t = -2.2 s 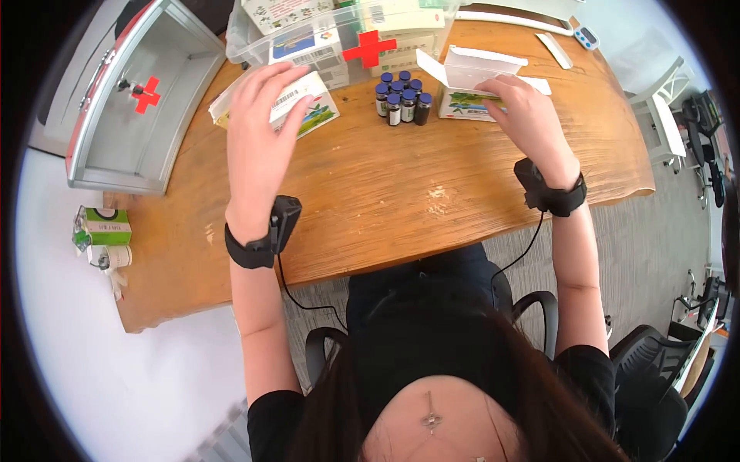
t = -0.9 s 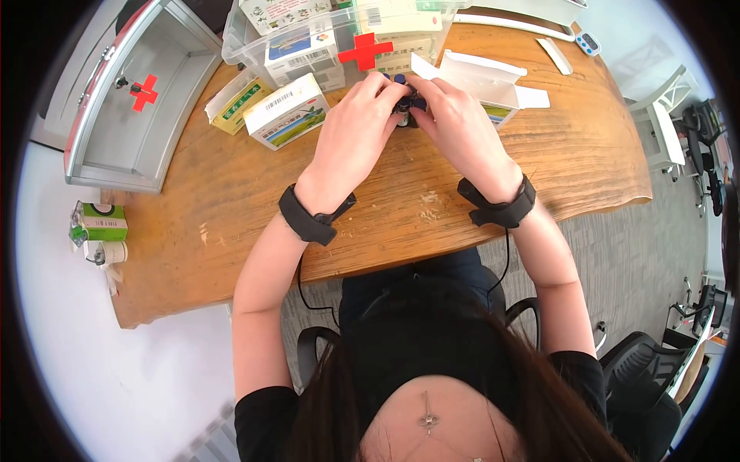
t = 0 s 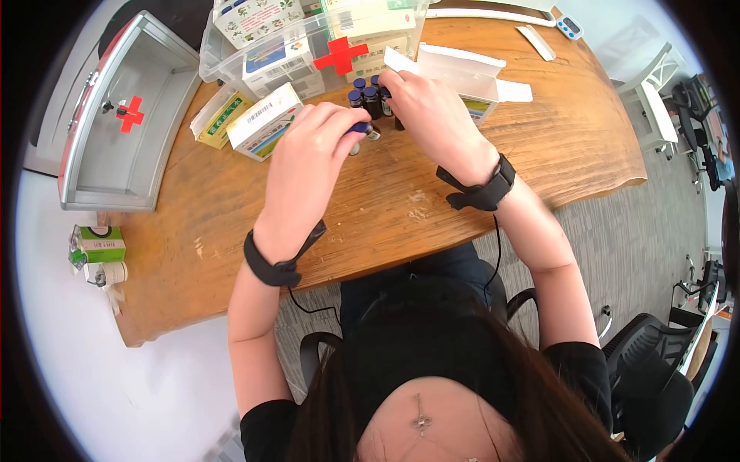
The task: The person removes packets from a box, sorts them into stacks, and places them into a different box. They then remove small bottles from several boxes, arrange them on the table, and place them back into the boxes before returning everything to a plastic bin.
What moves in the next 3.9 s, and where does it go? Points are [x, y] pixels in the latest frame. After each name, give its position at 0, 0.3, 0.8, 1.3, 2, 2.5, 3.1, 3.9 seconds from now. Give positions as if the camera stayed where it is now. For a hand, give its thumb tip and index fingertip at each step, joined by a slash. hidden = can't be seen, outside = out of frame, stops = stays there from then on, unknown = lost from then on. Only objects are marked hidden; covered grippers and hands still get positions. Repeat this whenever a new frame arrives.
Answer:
pair of blue-capped bottles: [362, 135] [340, 123] [451, 62] [464, 62] [469, 63] [451, 82] stops
pair of blue-capped bottles: [392, 107] [394, 111] [504, 73] [495, 70] [486, 83] [484, 87] [476, 83] [477, 84]
left hand: [359, 136]/[362, 119] [337, 125]/[335, 103] [447, 60]/[449, 43] [462, 61]/[468, 44] [467, 62]/[471, 47] [443, 84]/[454, 76] [443, 76]/[456, 67] [448, 69]/[450, 60]
right hand: [393, 100]/[395, 87] [397, 101]/[394, 92] [517, 74]/[519, 55] [506, 75]/[506, 60] [491, 90]/[490, 76] [488, 92]/[486, 79] [480, 81]/[476, 72] [478, 84]/[474, 76]

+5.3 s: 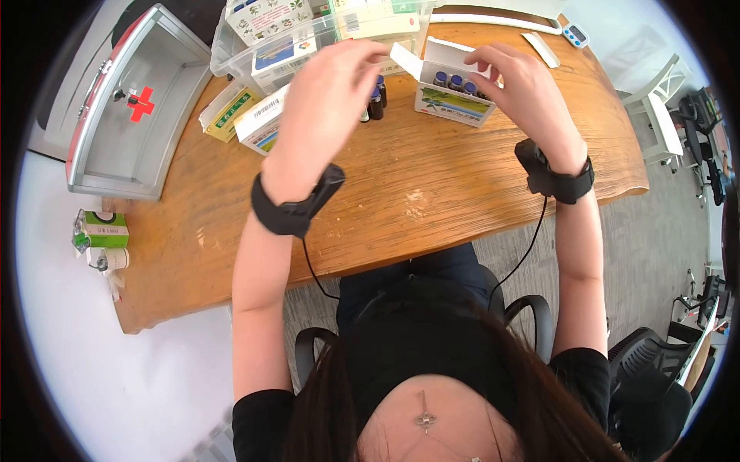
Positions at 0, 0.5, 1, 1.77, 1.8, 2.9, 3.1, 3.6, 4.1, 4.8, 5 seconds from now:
bunch of blue-capped bottles: [369, 106] [359, 93] [356, 102] [354, 61] [370, 57] [466, 70] [468, 72] [459, 74] [452, 68] [442, 60] [445, 67]
small blue-capped brown bottle: hidden [371, 105] [372, 103] [423, 86] [431, 84] [497, 85] [490, 93] [487, 96] [476, 90] stops
small blue-capped brown bottle: hidden hidden [384, 115] [408, 115] [408, 115] [408, 115] [408, 115] [408, 115] [408, 115] [502, 79] [497, 71]
left hand: [378, 69]/[385, 53] [362, 103]/[361, 77] [356, 92]/[360, 76] [355, 60]/[353, 43] [368, 56]/[367, 38] [472, 68]/[479, 54] [474, 71]/[481, 56] [466, 70]/[471, 55] unknown
right hand: [471, 77]/[470, 61] [376, 97]/[371, 76] [368, 99]/[374, 84] [423, 85]/[428, 67] [436, 81]/[439, 64] [497, 87]/[496, 72] [492, 95]/[489, 84] [493, 100]/[489, 88] [425, 129]/[420, 126] [504, 90]/[504, 68] [501, 76]/[501, 58]

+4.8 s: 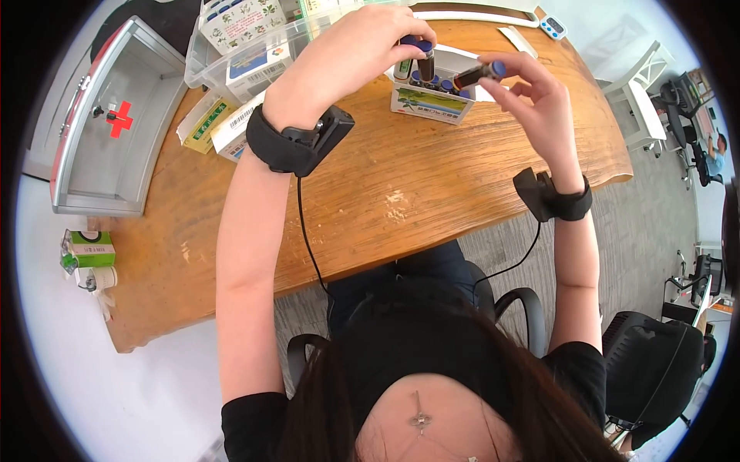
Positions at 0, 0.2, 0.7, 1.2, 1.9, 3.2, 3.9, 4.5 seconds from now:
bunch of blue-capped bottles: [415, 59] [419, 66] [426, 67] [430, 68] [442, 83] [425, 78] hidden hidden
small blue-capped brown bottle: [478, 75] [473, 67] [461, 82] [459, 88] [457, 88] [449, 89] hidden hidden
left hand: [419, 54]/[426, 40] [427, 58]/[432, 44] [435, 62]/[439, 47] [439, 60]/[442, 44] [435, 82]/[440, 71] [410, 68]/[377, 28] [413, 90]/[407, 71] [418, 86]/[414, 87]
right hand: [480, 85]/[479, 63] [477, 72]/[477, 54] [463, 88]/[458, 69] [458, 93]/[450, 80] [459, 91]/[453, 81] [458, 84]/[488, 67] [471, 73]/[487, 81] [462, 98]/[462, 90]

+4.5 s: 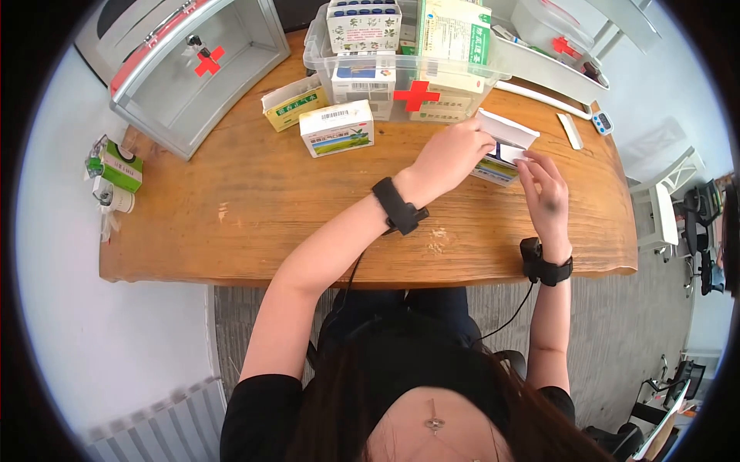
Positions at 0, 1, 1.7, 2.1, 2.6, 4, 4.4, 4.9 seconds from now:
white and green medicine box: [499, 162] [497, 161] [496, 161] [496, 161] [496, 160] [367, 155] [371, 152] [363, 154]
white and green medicine box: [338, 128] [338, 128] [338, 128] [338, 128] [338, 128] [351, 119] [361, 119] [356, 127]
left hand: [490, 148]/[485, 147] [493, 145]/[501, 125] [485, 152]/[496, 142] [481, 153]/[493, 146] [478, 156]/[490, 145] [331, 153]/[332, 102] [360, 182]/[327, 93] [351, 181]/[334, 121]
right hand: [519, 168]/[521, 161] [521, 154]/[525, 137] [521, 166]/[518, 151] [520, 170]/[516, 154] [516, 167]/[511, 140] [392, 164]/[379, 128] [398, 169]/[389, 96] [393, 175]/[381, 109]

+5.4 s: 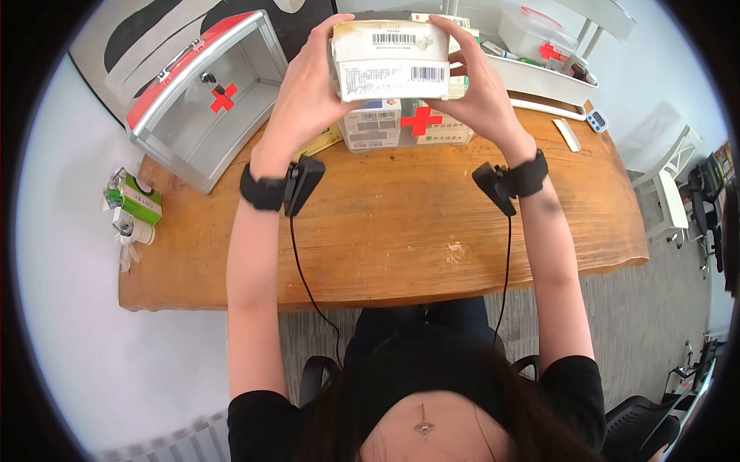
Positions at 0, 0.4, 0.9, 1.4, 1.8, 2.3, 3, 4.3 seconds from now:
white and green medicine box: [393, 80] [389, 64] [378, 65] [379, 71] [377, 77] stops
white and green medicine box: [391, 40] [383, 35] [373, 46] [373, 53] [339, 61] stops
yellow medicine box: [320, 141] [320, 141] [320, 141] [320, 141] [320, 141] [320, 141] [316, 134] [461, 50]
left hand: [374, 96]/[350, 19] [379, 90]/[350, 25] [370, 90]/[343, 48] [366, 84]/[359, 57] [363, 96]/[322, 65] [367, 96]/[321, 66] [305, 149]/[295, 113] [438, 54]/[445, 10]
right hand: [421, 94]/[432, 23] [410, 80]/[416, 17] [409, 79]/[404, 43] [406, 83]/[399, 55] [489, 82]/[509, 52] [490, 81]/[493, 66] [493, 84]/[493, 68] [497, 88]/[518, 35]

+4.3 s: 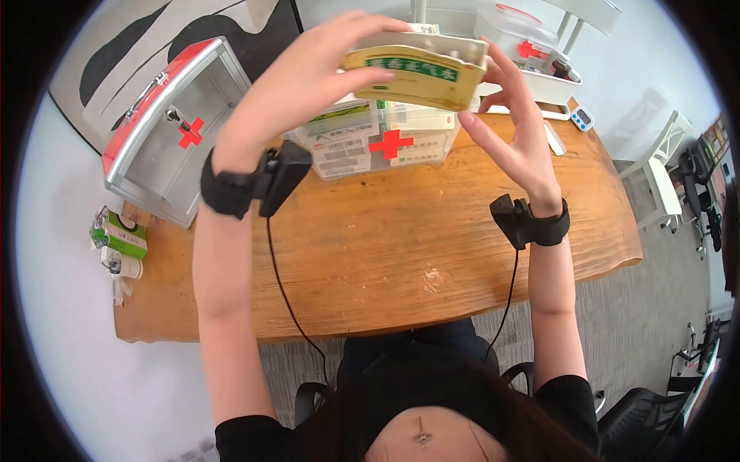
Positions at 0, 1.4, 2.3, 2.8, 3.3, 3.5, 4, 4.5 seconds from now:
yellow medicine box: [416, 72] [441, 56] [380, 70] [374, 82] [386, 91] hidden hidden hidden
left hand: [389, 80]/[396, 24] [383, 70]/[370, 38] [361, 87]/[349, 73] [365, 88]/[366, 64] [367, 96]/[366, 78] [363, 95]/[363, 78] [383, 83]/[384, 77] [376, 84]/[377, 75]
right hand: [461, 112]/[484, 44] [464, 76]/[481, 60] [370, 83]/[404, 57] [372, 91]/[379, 71] [422, 94]/[423, 80] [423, 102]/[429, 109] [430, 135]/[432, 116] [437, 126]/[436, 117]

